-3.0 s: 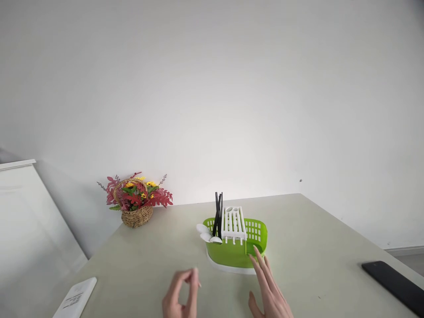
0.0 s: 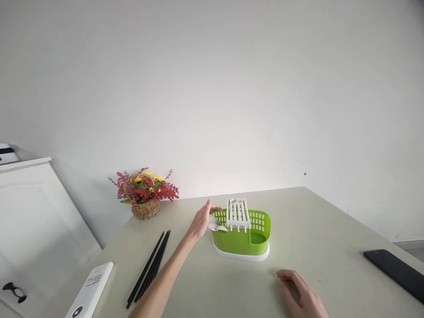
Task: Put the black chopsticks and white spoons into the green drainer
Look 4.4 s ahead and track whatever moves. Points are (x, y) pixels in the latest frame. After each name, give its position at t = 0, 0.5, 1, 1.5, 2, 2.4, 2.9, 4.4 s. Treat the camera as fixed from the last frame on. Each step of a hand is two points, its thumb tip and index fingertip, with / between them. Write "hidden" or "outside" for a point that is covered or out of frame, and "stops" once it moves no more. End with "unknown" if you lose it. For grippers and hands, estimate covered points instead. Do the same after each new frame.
bunch of white spoons: (217, 225) (221, 228) (220, 223) (222, 217) (222, 215) (222, 214) (222, 212) (181, 259)
left hand: (211, 202)/(223, 211) (224, 203)/(227, 218) (232, 226)/(226, 224) (224, 211)/(223, 216) (225, 210)/(227, 212) (226, 209)/(227, 212) (228, 210)/(229, 208) (185, 239)/(180, 240)

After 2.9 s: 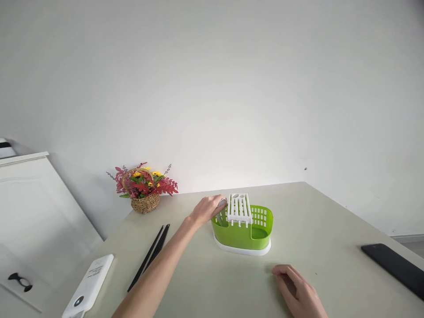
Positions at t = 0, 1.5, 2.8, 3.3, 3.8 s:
bunch of white spoons: (221, 207) (179, 253) stops
green drainer with white rack: (242, 226) (242, 226) (210, 207) (181, 205) (178, 206)
left hand: (226, 205)/(227, 203) (184, 233)/(179, 234) (211, 198)/(212, 186) (182, 197)/(182, 188) (208, 251)/(215, 259)

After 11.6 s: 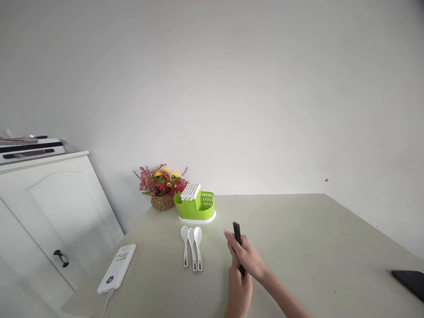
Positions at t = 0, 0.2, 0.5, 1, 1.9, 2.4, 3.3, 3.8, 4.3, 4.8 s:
bunch of black chopsticks: (239, 247) (236, 245) (234, 251) (232, 254) (234, 260) (234, 261) (227, 261) stops
right hand: (226, 232)/(237, 252) (226, 227)/(233, 245) (223, 226)/(224, 234) (229, 237)/(233, 233) (237, 237)/(240, 233) (251, 246)/(249, 247) (251, 248)/(250, 250) stops

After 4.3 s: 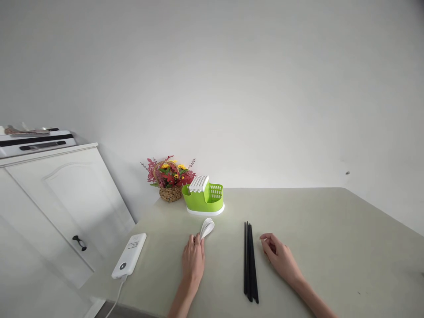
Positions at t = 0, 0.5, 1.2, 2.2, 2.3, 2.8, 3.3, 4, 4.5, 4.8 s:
bunch of white spoons: (203, 235) (206, 237) (240, 244) (263, 242) (264, 242) (286, 249) (292, 253) (292, 265) (294, 270) (297, 268)
left hand: (201, 241)/(202, 239) (203, 243)/(203, 242) (236, 253)/(236, 257) (269, 256)/(264, 269) (269, 255)/(265, 269) (288, 287)/(283, 279) (229, 259)/(233, 267) (231, 264)/(235, 272) stops
right hand: (262, 242)/(261, 244) (262, 241)/(261, 244) (255, 251)/(253, 235) unknown

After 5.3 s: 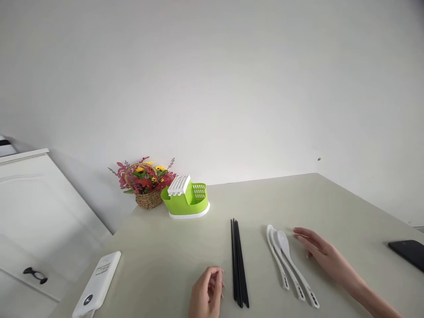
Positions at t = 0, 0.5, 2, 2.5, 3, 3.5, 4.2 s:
pair of black chopsticks: hidden hidden hidden hidden (229, 256) (227, 250) (217, 241)
left hand: (222, 274)/(226, 277) (184, 197)/(177, 189) (222, 213)/(224, 215) (232, 251)/(227, 254) (228, 255)/(224, 257) (225, 255)/(223, 258) (210, 248)/(214, 249)
right hand: (299, 240)/(294, 233) (309, 252)/(304, 245) (306, 250)/(302, 248) (292, 227)/(287, 220) (265, 211)/(260, 200) (270, 214)/(265, 202) unknown

